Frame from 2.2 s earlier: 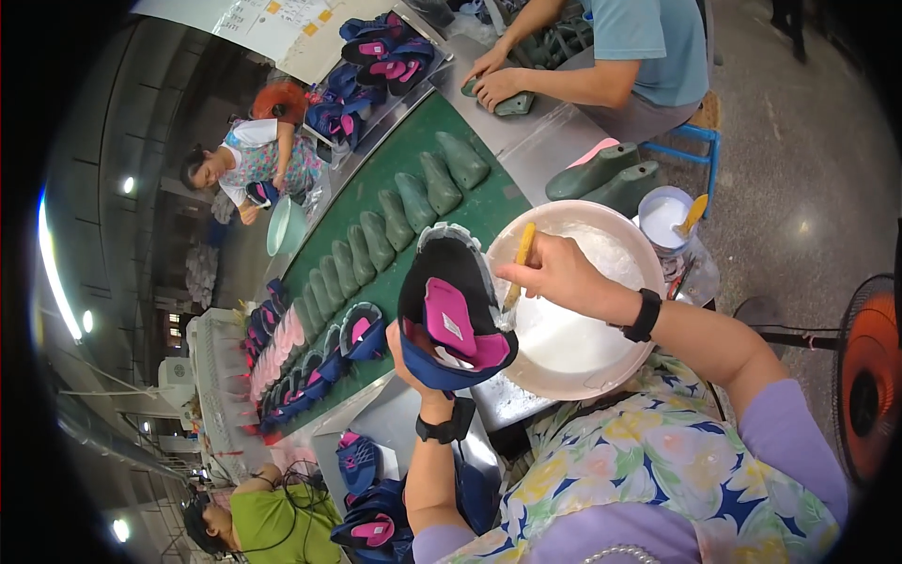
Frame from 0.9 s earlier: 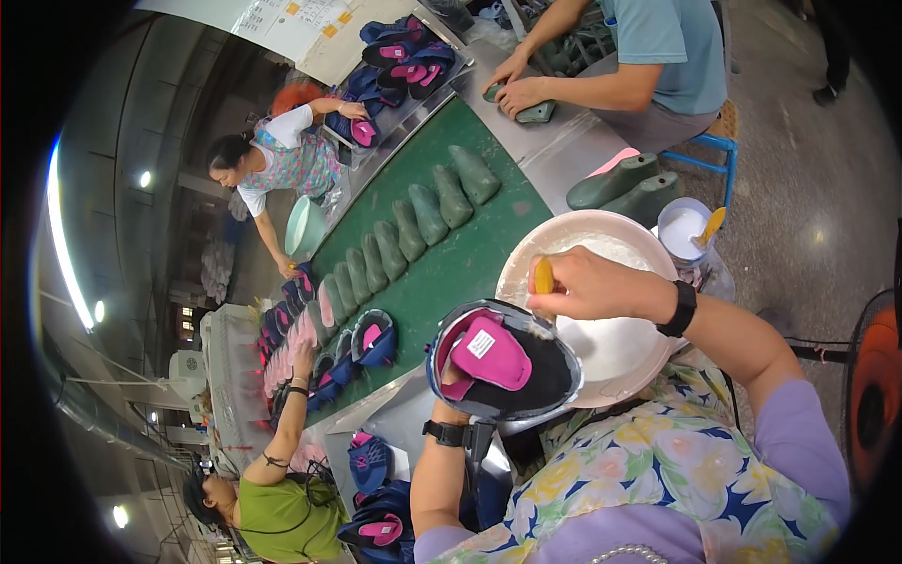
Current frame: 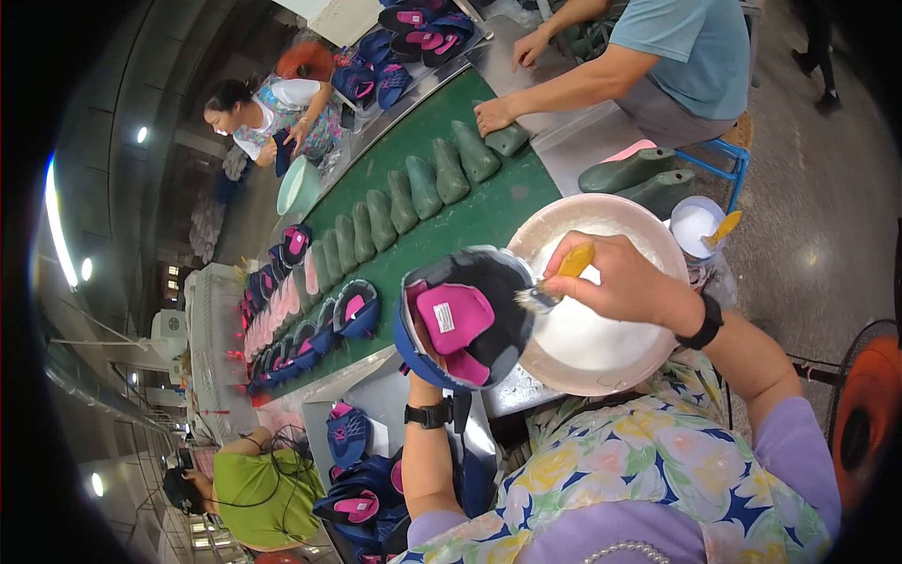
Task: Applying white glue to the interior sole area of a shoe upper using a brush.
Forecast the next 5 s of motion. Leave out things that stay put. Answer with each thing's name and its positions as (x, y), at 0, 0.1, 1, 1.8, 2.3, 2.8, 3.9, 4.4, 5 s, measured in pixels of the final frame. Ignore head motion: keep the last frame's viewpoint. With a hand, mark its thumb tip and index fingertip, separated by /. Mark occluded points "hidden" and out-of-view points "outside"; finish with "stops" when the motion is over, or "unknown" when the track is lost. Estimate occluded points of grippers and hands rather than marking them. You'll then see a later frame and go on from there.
yellow-handled glue brush: (558, 278) (538, 305) (580, 253) (591, 282) (544, 320) (576, 246) (553, 235) (566, 254) (564, 248)
navy shoe upper with pink lining: (347, 433) (347, 433) (347, 433) (358, 429) (428, 396) hidden hidden hidden hidden
right hand: (551, 294)/(554, 281) (534, 320)/(535, 304) (580, 253)/(581, 246) (589, 279)/(593, 273) (545, 327)/(549, 316) (571, 264)/(576, 249) (540, 233)/(558, 226) (556, 264)/(571, 252) (550, 246)/(558, 244)

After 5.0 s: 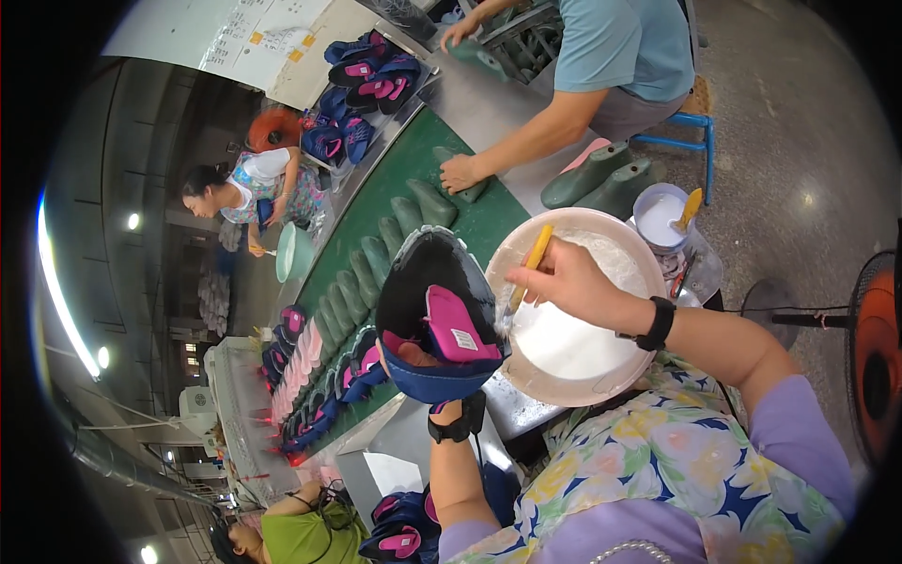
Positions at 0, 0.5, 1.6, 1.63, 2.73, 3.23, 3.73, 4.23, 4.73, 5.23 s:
yellow-handled glue brush: (527, 274) (548, 284) (514, 293) (514, 292) (518, 348) (542, 267) (579, 274) (572, 287) (565, 299) (551, 352)
navy shoe upper with pink lining: hidden (476, 355) (487, 357) (487, 357) (450, 352) (428, 346) (368, 357) stops
navy shoe upper with pink lining: hidden hidden hidden hidden hidden hidden hidden (461, 492) (446, 402) (479, 402)
right hand: (512, 276)/(522, 271) (543, 301)/(538, 287) (509, 311)/(511, 297) (511, 311)/(513, 297) (515, 360)/(515, 344) (541, 272)/(542, 261) (576, 271)/(574, 264) (569, 284)/(568, 277) (557, 309)/(562, 297) (560, 370)/(558, 355)

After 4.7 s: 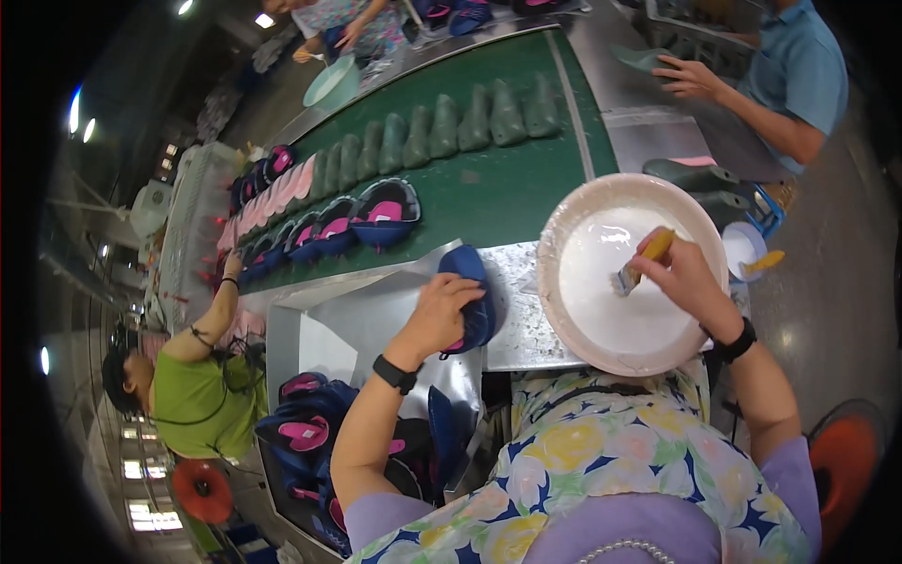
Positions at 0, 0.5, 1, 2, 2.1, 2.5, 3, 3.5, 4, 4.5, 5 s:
yellow-handled glue brush: (644, 259) (592, 303) (636, 194) (632, 218) (644, 203) (598, 223) (633, 196) (637, 225) (628, 254) (657, 256) (651, 246)
navy shoe upper with pink lining: (465, 298) (498, 315) (502, 259) (547, 206) (526, 222) (554, 301) (542, 288) (523, 275) (484, 242) (428, 201) (385, 222)
left hand: (458, 313)/(476, 294) (459, 351)/(486, 337) (435, 257)/(438, 232) (487, 211)/(469, 180) (462, 212)/(458, 191) (488, 263)/(494, 250) (466, 246)/(471, 235) (455, 264)/(459, 254) (434, 258)/(436, 249) (412, 228)/(401, 215) (420, 340)/(420, 327)
right hand: (633, 264)/(640, 257) (592, 324)/(597, 310) (628, 209)/(632, 197) (622, 218)/(628, 216) (632, 209)/(641, 203) (591, 249)/(599, 223) (630, 212)/(636, 197) (629, 243)/(637, 231) (614, 269)/(619, 255) (653, 255)/(656, 249) (652, 242)/(652, 237)

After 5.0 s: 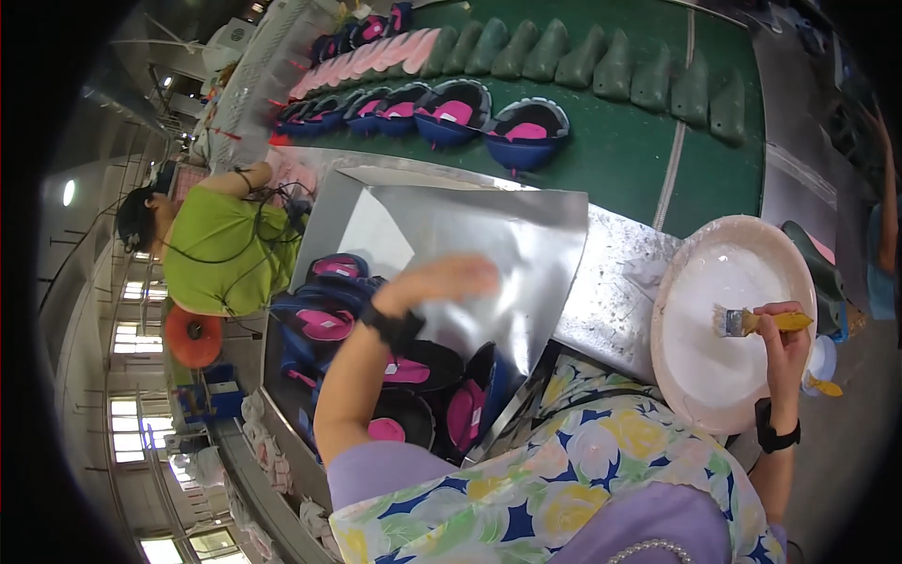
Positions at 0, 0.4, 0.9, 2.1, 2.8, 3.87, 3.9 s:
yellow-handled glue brush: (761, 323) (760, 338) (752, 325) (772, 324) (759, 326) (797, 298) (803, 294)
navy shoe upper with pink lining: (472, 405) (472, 405) (445, 248) (521, 292) (511, 289) (610, 255) (618, 257)
left hand: (493, 287)/(494, 267) (503, 391)/(523, 371) (468, 243)/(455, 225) (533, 308)/(547, 294) (525, 293)/(539, 271) (583, 196)/(596, 175) (590, 201)/(604, 180)
right hand: (765, 320)/(767, 315) (763, 333)/(767, 332) (756, 321)/(761, 316) (776, 319)/(775, 317) (764, 323)/(768, 318) (788, 317)/(794, 303) (793, 313)/(799, 300)

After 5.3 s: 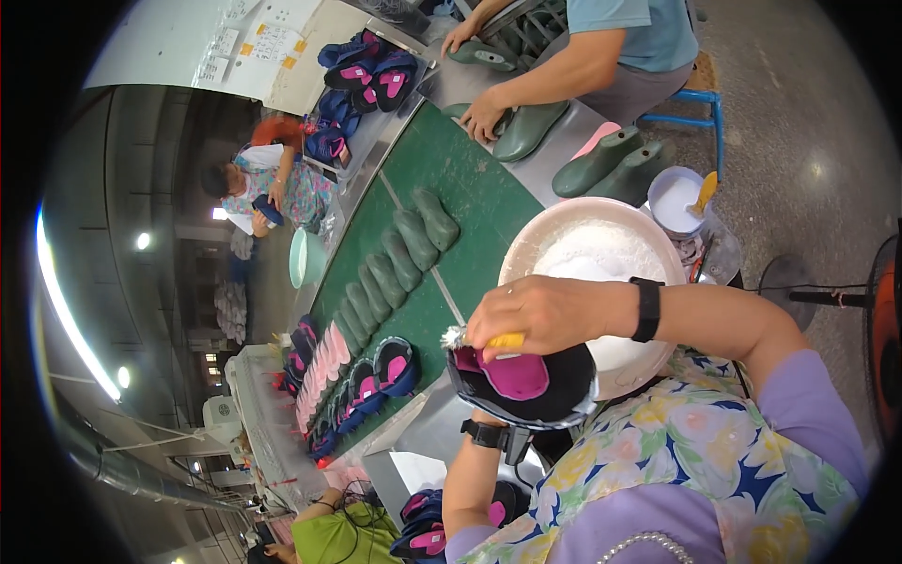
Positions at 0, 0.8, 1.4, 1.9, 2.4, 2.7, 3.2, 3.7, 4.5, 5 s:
yellow-handled glue brush: (486, 340) (564, 284) (548, 281) (523, 357) (590, 270) (603, 252) (584, 277) (590, 293) (580, 328) (501, 282)
navy shoe upper with pink lining: (521, 378) (486, 369) (494, 362) (460, 336) (412, 345) (394, 360) stops
navy shoe upper with pink lining: (438, 535) (438, 535) (438, 535) (438, 535) (438, 535) (438, 535) (439, 532) (434, 451) (489, 404) (477, 383)
left hand: (507, 347)/(509, 324) (448, 353)/(455, 332) (452, 357)/(457, 334) (458, 352)/(450, 332) (424, 360)/(410, 351) (405, 383)/(380, 382) (445, 495)/(434, 511) (431, 445)/(417, 432) (473, 400)/(462, 384) (446, 370)/(415, 349)
right hand: (492, 355)/(486, 338) (572, 301)/(574, 284) (538, 307)/(544, 291) (523, 361)/(523, 348) (588, 271)/(587, 264) (600, 248)/(598, 243) (585, 274)/(583, 268) (587, 292)/(589, 285) (586, 343)/(583, 330) (500, 303)/(503, 284)

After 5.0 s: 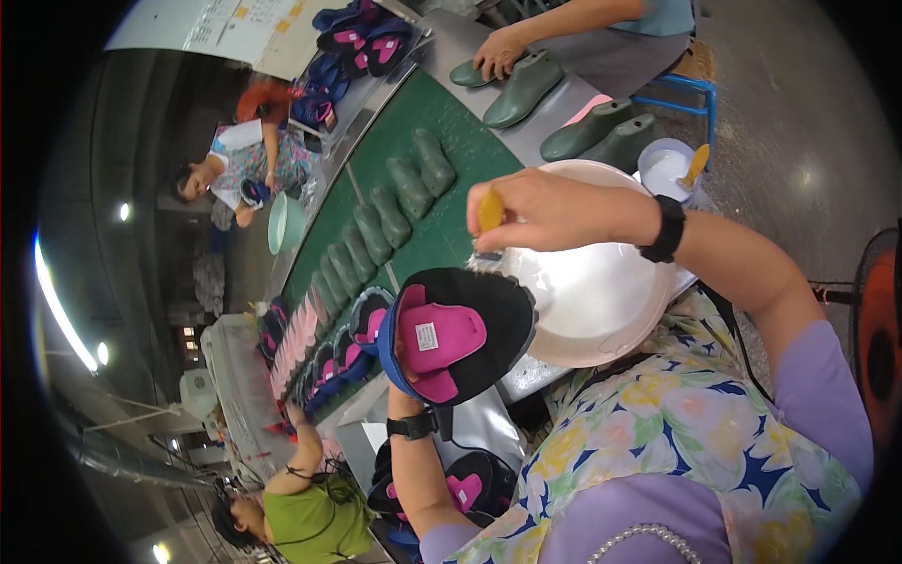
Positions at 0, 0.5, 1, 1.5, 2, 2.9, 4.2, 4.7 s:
yellow-handled glue brush: (489, 226) (526, 220) (532, 218) (493, 258) (553, 244) (504, 290) (584, 245) (539, 271)
navy shoe upper with pink lining: (458, 336) (456, 278) (454, 288) (515, 318) (473, 332) (441, 300) (374, 318) (374, 318)
navy shoe upper with pink lining: hidden hidden hidden hidden hidden hidden (427, 464) (451, 425)
left hand: (425, 326)/(394, 302) (459, 289)/(415, 275) (412, 294)/(404, 272) (449, 307)/(465, 286) (415, 323)/(430, 300) (423, 309)/(421, 292) (434, 440)/(422, 429) (451, 428)/(446, 412)
right hand: (487, 246)/(491, 229) (509, 226)/(525, 215) (520, 238)/(524, 223) (490, 282)/(491, 266) (558, 256)/(558, 243) (508, 304)/(509, 292) (580, 237)/(582, 231) (537, 287)/(542, 272)

